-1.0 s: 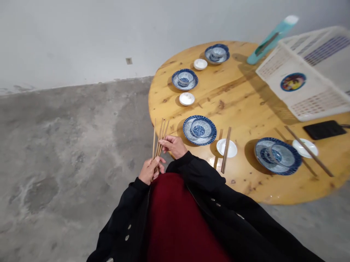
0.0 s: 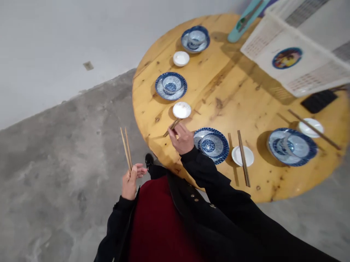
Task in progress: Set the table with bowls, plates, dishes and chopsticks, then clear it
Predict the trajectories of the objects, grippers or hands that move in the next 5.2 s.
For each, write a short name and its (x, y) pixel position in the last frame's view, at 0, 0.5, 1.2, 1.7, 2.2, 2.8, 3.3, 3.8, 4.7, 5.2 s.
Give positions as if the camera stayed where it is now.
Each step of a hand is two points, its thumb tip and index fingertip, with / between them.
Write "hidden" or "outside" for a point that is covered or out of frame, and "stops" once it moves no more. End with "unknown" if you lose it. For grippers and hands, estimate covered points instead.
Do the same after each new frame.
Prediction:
pair of wooden chopsticks: (172, 127) (175, 116) (180, 106) stops
pair of wooden chopsticks: (126, 151) (121, 119) (96, 76) (110, 67) (116, 65) (121, 65) (138, 63) (142, 57) (150, 41) (151, 35)
left hand: (136, 166)/(141, 166) (127, 133)/(131, 139) (100, 89)/(106, 98) (112, 79)/(116, 90) (118, 76)/(121, 88) (121, 75)/(124, 88) (132, 81)/(132, 96) (132, 73)/(136, 86) (114, 32)/(120, 46) (137, 30)/(141, 39)
right hand: (170, 129)/(169, 132) (171, 118)/(170, 122) (176, 100)/(180, 99) (177, 104)/(179, 102) (180, 105)/(179, 103) (181, 94)/(180, 100) (133, 64)/(135, 75) (135, 53)/(136, 66) (147, 41)/(148, 47) (149, 38)/(149, 41)

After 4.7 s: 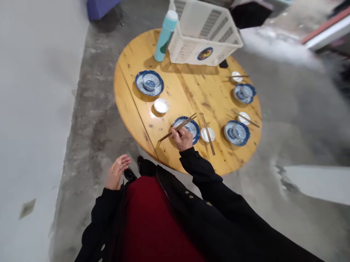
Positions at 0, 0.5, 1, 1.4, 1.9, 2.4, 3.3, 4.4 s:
pair of wooden chopsticks: (177, 127) (179, 125) (182, 106) (164, 95) (161, 96) stops
left hand: (120, 157)/(127, 156) (151, 131)/(152, 132) (163, 116)/(160, 126) (152, 104)/(148, 112) (150, 104)/(147, 110) (151, 106)/(148, 112) (139, 100)/(136, 107) (145, 115)/(142, 117)
right hand: (173, 130)/(171, 131) (174, 126)/(170, 128) (175, 104)/(173, 112) (161, 95)/(163, 99) (159, 102)/(159, 100) (160, 102)/(159, 101) (158, 120)/(156, 124) (170, 142)/(166, 141)

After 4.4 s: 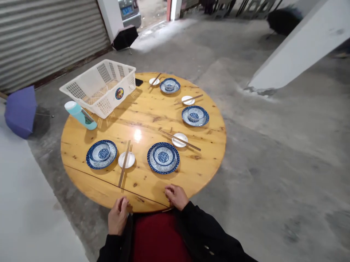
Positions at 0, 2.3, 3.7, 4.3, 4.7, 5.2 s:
pair of wooden chopsticks: (182, 141) (182, 141) (185, 131) (192, 95) hidden hidden
pair of wooden chopsticks: (125, 164) (122, 160) (190, 124) (196, 92) (193, 92) (197, 87)
left hand: (124, 201)/(125, 200) (128, 171)/(126, 170) (198, 126)/(200, 130) (205, 87)/(208, 92) (197, 91)/(200, 93) (196, 84)/(199, 88)
right hand: (165, 192)/(163, 192) (235, 212)/(232, 212) (270, 136)/(266, 140) (253, 107)/(251, 112) (237, 87)/(234, 93) (207, 84)/(204, 87)

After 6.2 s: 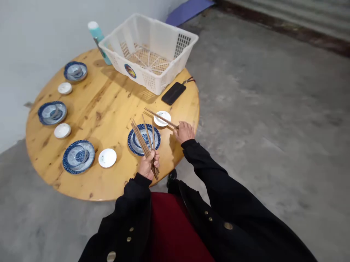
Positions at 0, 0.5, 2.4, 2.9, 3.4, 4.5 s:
pair of wooden chopsticks: (162, 119) (170, 121) hidden hidden hidden hidden
pair of wooden chopsticks: (151, 138) (158, 126) hidden hidden hidden hidden
pair of wooden chopsticks: (144, 148) (154, 131) (184, 141) (181, 149) (189, 138) (234, 84)
left hand: (156, 150)/(156, 153) (170, 130)/(167, 133) unknown
right hand: (175, 130)/(179, 123) (178, 136)/(176, 141) (168, 142)/(173, 148) (163, 144)/(173, 154) (173, 134)/(178, 144) (252, 95)/(235, 104)

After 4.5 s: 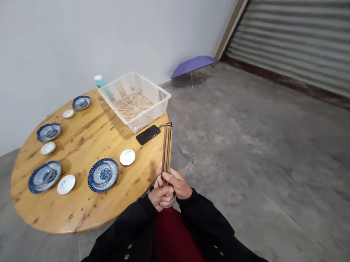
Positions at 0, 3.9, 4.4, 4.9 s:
pair of wooden chopsticks: (167, 154) (154, 111) stops
left hand: (175, 191)/(165, 196) (127, 178)/(133, 184) (136, 186)/(144, 191) outside/(128, 261)

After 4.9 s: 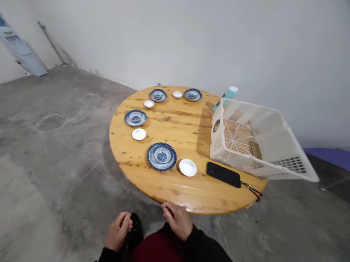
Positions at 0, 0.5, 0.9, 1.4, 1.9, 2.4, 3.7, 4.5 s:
blue and white patterned bowl: (192, 94) (192, 94) (192, 94) (192, 94) (192, 94) (192, 94) (192, 94) (196, 88)
left hand: (130, 215)/(133, 219) (80, 217)/(87, 218) (66, 167)/(71, 171) (64, 142)/(69, 148) (68, 111)/(72, 116) (93, 97)/(96, 103) (186, 77)/(184, 78) (195, 83)/(192, 84)
right hand: (165, 210)/(160, 211) (99, 215)/(98, 215) (79, 165)/(78, 167) (73, 137)/(73, 138) (73, 112)/(74, 113) (94, 98)/(94, 100) (138, 88)/(138, 91) (149, 85)/(149, 87)

